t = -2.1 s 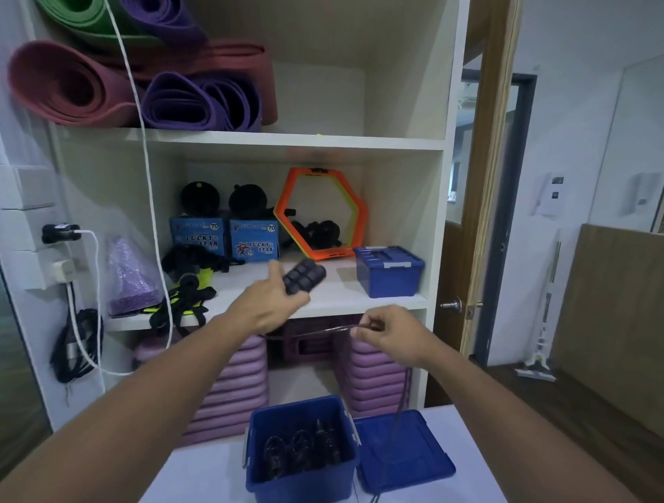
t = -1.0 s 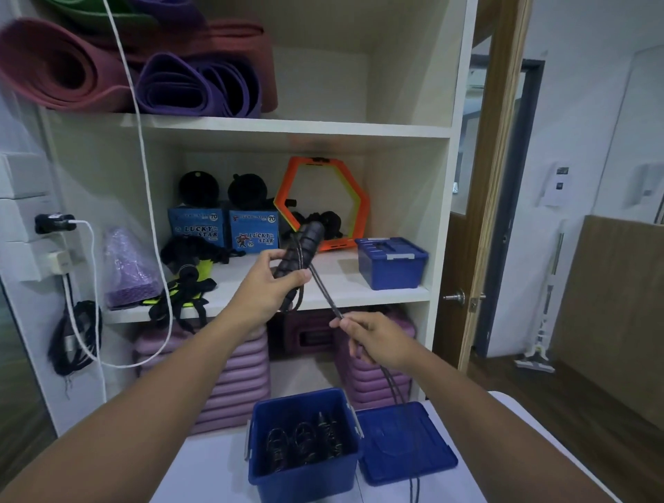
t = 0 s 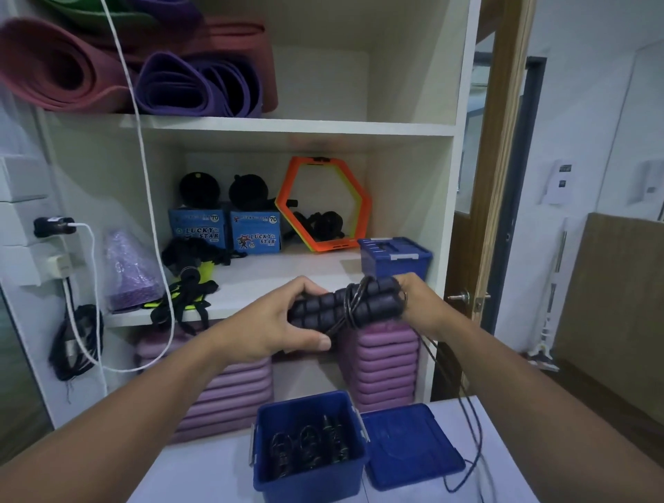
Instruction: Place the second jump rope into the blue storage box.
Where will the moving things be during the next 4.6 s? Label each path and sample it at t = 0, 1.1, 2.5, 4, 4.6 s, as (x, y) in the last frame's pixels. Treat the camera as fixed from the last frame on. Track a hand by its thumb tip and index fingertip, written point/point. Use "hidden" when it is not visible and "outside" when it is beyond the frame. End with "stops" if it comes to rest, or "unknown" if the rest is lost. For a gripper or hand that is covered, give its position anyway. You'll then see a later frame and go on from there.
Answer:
black jump rope with foam handles: (347, 307) (346, 333) (321, 310) (264, 314) (298, 378)
left hand: (326, 344)/(327, 307) (319, 353)/(323, 311) (304, 332)/(298, 297) (268, 331)/(246, 309) (282, 397)/(285, 355)
right hand: (371, 304)/(368, 308) (359, 293)/(357, 298) (342, 337)/(332, 339) (300, 387)/(295, 398) (307, 318)/(307, 328)

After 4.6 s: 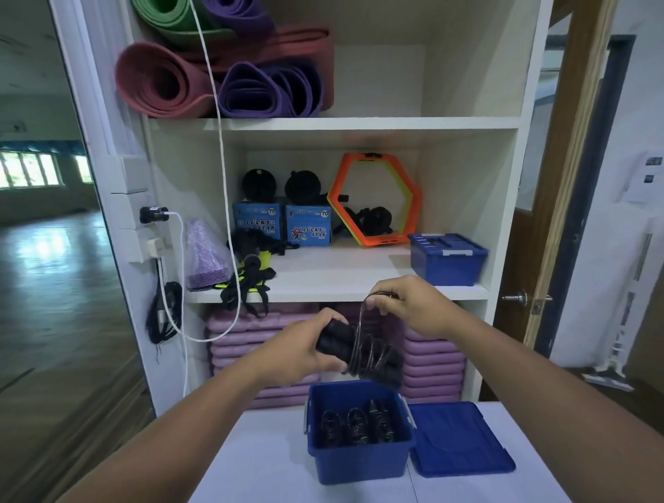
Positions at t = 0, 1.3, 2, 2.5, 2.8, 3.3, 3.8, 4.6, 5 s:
black jump rope with foam handles: (359, 352) (334, 327) (335, 319) (337, 322) (330, 323) (337, 324) (342, 352) (320, 343) (326, 336)
left hand: (345, 366)/(349, 331) (356, 337)/(333, 284) (339, 333)/(338, 294) (337, 331)/(335, 290) (330, 331)/(330, 288) (354, 313)/(348, 290) (364, 314)/(342, 290) (334, 311)/(332, 302) (335, 302)/(328, 305)
right hand: (368, 299)/(368, 309) (348, 298)/(332, 307) (361, 284)/(373, 298) (363, 277)/(368, 285) (357, 306)/(357, 318) (361, 286)/(371, 291) (355, 310)/(370, 313) (352, 294)/(347, 300) (357, 292)/(341, 297)

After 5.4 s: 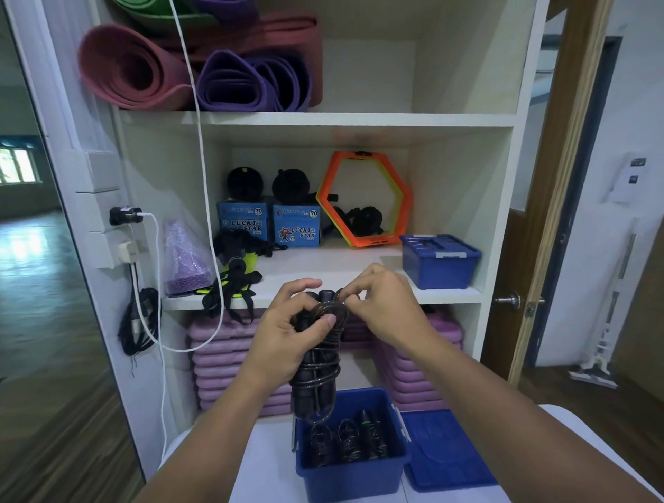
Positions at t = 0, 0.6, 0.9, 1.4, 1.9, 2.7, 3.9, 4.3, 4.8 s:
black jump rope with foam handles: (317, 356) (316, 352) (314, 361) (320, 375) (313, 357) (333, 339) (329, 340) (325, 332) (312, 350)
left hand: (330, 319)/(324, 325) (325, 313)/(321, 318) (330, 319)/(326, 326) (337, 338)/(337, 339) (317, 306)/(315, 307) (316, 284)/(335, 287) (321, 290)/(321, 296) (308, 300)/(308, 283) (304, 347)/(304, 326)
right hand: (348, 294)/(335, 297) (342, 294)/(326, 290) (332, 287)/(325, 287) (334, 308)/(342, 313) (330, 301)/(320, 314) (330, 324)/(340, 296) (325, 319)/(331, 291) (323, 317)/(337, 287) (320, 343)/(324, 328)

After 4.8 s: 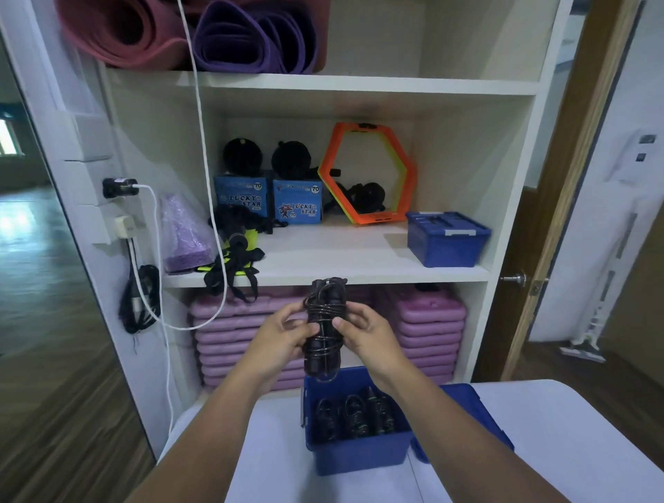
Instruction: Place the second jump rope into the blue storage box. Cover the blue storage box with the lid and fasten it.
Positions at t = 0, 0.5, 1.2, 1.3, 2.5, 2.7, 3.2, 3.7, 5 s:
black jump rope with foam handles: (325, 329) (324, 348) (343, 400) (340, 412) (335, 416) (335, 416) (335, 416) (335, 416) hidden
blue storage box lid: (467, 417) (467, 417) (467, 417) (467, 417) (467, 417) (453, 407) (452, 413) (498, 392) (356, 396)
left hand: (318, 327)/(318, 305) (315, 344)/(307, 344) (336, 393)/(336, 399) (336, 402)/(335, 405) (435, 384)/(437, 383) (455, 421)/(453, 416) (434, 435)/(420, 423) (456, 374)/(453, 384) (307, 394)/(310, 384)
right hand: (335, 322)/(337, 307) (331, 353)/(334, 346) (347, 396)/(352, 394) (347, 405)/(350, 402) (472, 399)/(463, 398) (496, 440)/(494, 432) (517, 453)/(505, 441) (542, 400)/(549, 393) (406, 392)/(402, 390)

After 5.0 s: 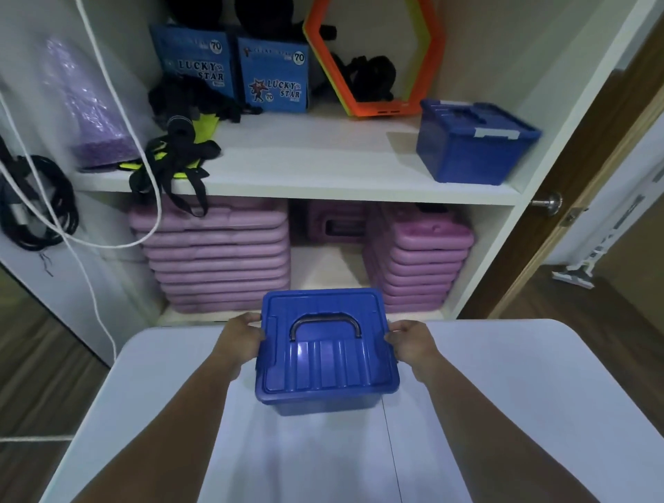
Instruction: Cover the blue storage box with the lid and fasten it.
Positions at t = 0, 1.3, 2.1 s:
left hand: (265, 338)/(270, 324) (269, 333)/(260, 345) (276, 339)/(269, 347)
right hand: (389, 340)/(384, 337) (387, 335)/(390, 334) (374, 341)/(381, 344)

